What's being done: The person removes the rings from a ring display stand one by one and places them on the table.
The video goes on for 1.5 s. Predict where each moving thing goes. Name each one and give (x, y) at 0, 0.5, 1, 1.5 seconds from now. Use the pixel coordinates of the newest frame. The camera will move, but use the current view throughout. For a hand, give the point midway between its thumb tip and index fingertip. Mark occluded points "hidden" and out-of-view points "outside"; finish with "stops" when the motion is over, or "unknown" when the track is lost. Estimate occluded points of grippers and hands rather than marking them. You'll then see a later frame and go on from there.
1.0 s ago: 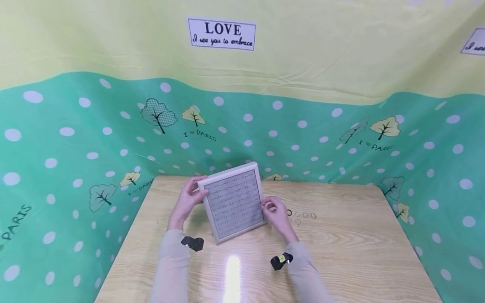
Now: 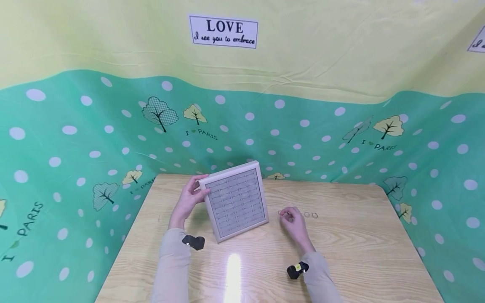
small silver ring: (280, 213) (289, 218) (299, 220) (306, 222)
right hand: (279, 218) (288, 221) (299, 223) (305, 225)

